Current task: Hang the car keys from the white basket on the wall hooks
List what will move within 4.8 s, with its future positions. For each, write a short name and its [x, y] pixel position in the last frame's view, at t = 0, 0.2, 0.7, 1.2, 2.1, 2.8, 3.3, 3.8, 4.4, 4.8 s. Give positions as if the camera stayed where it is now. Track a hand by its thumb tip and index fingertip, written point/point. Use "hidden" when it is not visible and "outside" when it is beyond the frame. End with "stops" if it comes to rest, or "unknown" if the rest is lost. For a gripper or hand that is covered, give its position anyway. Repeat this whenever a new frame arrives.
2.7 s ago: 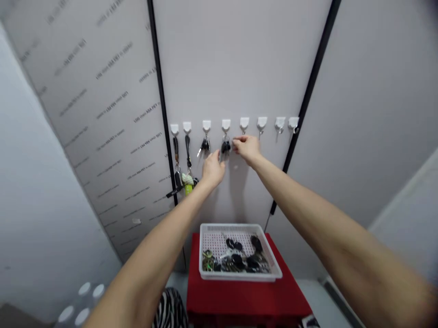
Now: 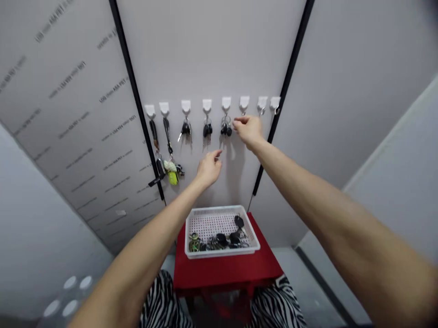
large key bunch with metal clip: [220, 241] [220, 241] [219, 246] [215, 241] [212, 240] [243, 157] [241, 149] stops
left hand: [220, 164]/[222, 154] [217, 200]/[220, 192] [212, 246]/[215, 244] [210, 234]/[211, 235] [216, 229]/[216, 230] [240, 177]/[243, 172] [230, 182]/[232, 179] [228, 238]/[231, 233] [232, 245]/[236, 245] [225, 234]/[226, 236]
right hand: [234, 129]/[232, 128] [231, 177]/[228, 173] [224, 246]/[220, 243] [225, 243]/[217, 234] [219, 249]/[209, 243] [242, 139]/[241, 141] [241, 126]/[244, 131] unknown

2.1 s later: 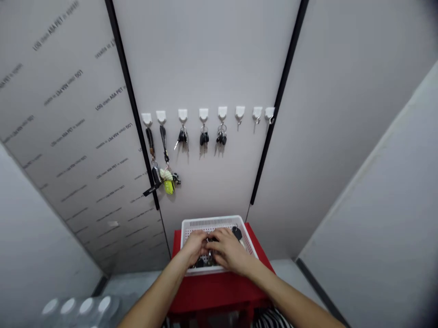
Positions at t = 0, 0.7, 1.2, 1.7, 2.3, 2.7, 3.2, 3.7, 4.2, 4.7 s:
large key bunch with metal clip: [208, 248] [240, 160] [237, 152] stops
black keys with carabiner and ring: [234, 254] [234, 254] [234, 254] [234, 254] [233, 255] [225, 248] [227, 242] [244, 199] [254, 140] [253, 146]
left hand: [212, 235]/[212, 236] [238, 181]/[240, 175] [226, 186]/[229, 182] [226, 244]/[229, 239] [229, 252]/[233, 252] [222, 240]/[223, 242] [225, 233]/[223, 237] [240, 194]/[241, 197] [247, 176]/[249, 173] [233, 198]/[234, 195]
right hand: [216, 257]/[205, 250] [239, 141]/[237, 143] [237, 128]/[241, 133] unknown

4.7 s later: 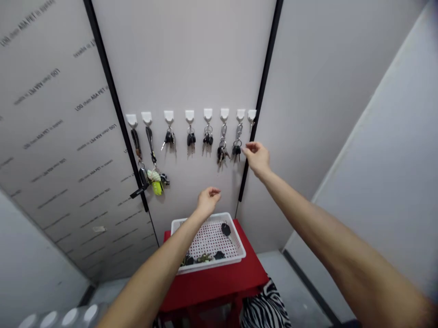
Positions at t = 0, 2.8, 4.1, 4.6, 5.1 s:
keys with brown leather strap: [141, 167] [141, 167] [135, 147] [121, 132] [161, 200]
keys with neon yellow fob and black strap: [157, 178] [157, 178] [155, 179] [139, 173] [164, 218]
black keys with protruding silver key: [168, 138] [168, 138] [168, 138] [168, 134] [183, 190]
black car key fob bunch: [226, 229] [249, 137] stops
left hand: [219, 196]/[221, 193] [171, 228]/[175, 206] [153, 161]/[135, 151] [128, 137]/[132, 139] [169, 178]/[171, 182]
right hand: [241, 153]/[242, 151] [250, 140]/[248, 139] [166, 143]/[173, 134] [172, 125]/[170, 128] [188, 178]/[186, 184]

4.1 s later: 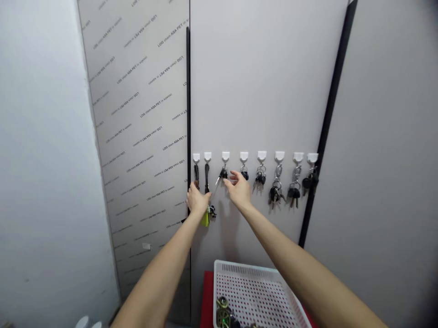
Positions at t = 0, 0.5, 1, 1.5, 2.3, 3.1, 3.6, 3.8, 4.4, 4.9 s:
keys with brown leather strap: [196, 179] [192, 168] [221, 237] [229, 286] [245, 282] [245, 282] [245, 282] [245, 282] [245, 282] hidden
keys with neon yellow fob and black strap: [207, 210] [198, 203] [218, 256] [247, 307] stops
black keys with protruding silver key: [223, 174] [224, 171] [239, 229] [265, 302] hidden hidden hidden hidden hidden hidden
small bunch of black keys: [245, 174] [245, 174] [245, 174] [245, 174] [249, 174] [250, 156] [257, 195] [261, 246] hidden hidden
black keys on large ring: [261, 177] [261, 177] [261, 177] [261, 177] [262, 177] [263, 167] [264, 211] [264, 262] hidden hidden
large key bunch with metal clip: [276, 191] [276, 191] [276, 191] [276, 191] [276, 191] [276, 191] [276, 191] [276, 191] [276, 191] [289, 184]
left hand: [209, 193]/[195, 183] [196, 172]/[197, 174] [228, 214]/[228, 219] [257, 283]/[259, 284] [247, 181]/[247, 183] [245, 154]/[244, 158] [250, 189]/[249, 197] [253, 239]/[253, 249] [282, 212]/[273, 202] [304, 191]/[298, 189]
right hand: [226, 180]/[230, 172] [232, 166]/[228, 167] [247, 219]/[243, 224] [274, 293]/[269, 299] [265, 180]/[265, 177] [265, 157]/[262, 160] [264, 198]/[258, 201] [271, 251]/[267, 258] [321, 189]/[322, 183] [311, 180]/[306, 182]

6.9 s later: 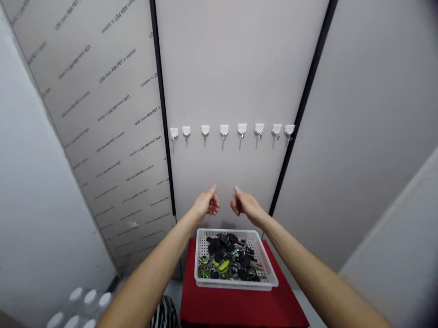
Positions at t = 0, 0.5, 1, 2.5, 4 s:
left hand: [215, 188]/[219, 208] [208, 169]/[212, 194] [215, 237]/[215, 241] [223, 267]/[218, 245] [220, 266]/[222, 260]
right hand: [236, 190]/[237, 209] [234, 170]/[234, 193] [228, 232]/[232, 240] [239, 256]/[236, 246] [239, 247]/[238, 249]

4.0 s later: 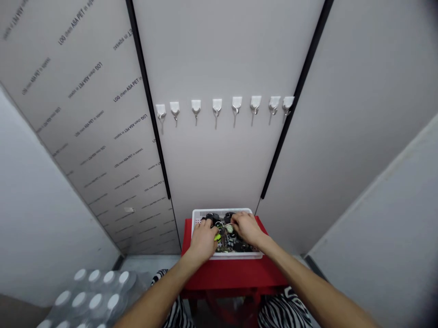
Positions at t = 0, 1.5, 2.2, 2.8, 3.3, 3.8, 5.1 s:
keys with neon yellow fob and black strap: [220, 235] [208, 211] [215, 218] [188, 197] [164, 166] [170, 169] [170, 169]
left hand: [215, 242]/[217, 236] [205, 201]/[206, 202] [215, 207]/[214, 197] [185, 167]/[189, 167] [154, 127]/[158, 133] unknown
right hand: [234, 224]/[233, 226] [217, 223]/[214, 215] [221, 184]/[221, 183] [183, 156]/[187, 149] [151, 118]/[159, 120] [168, 141]/[170, 140] [230, 238]/[220, 232]

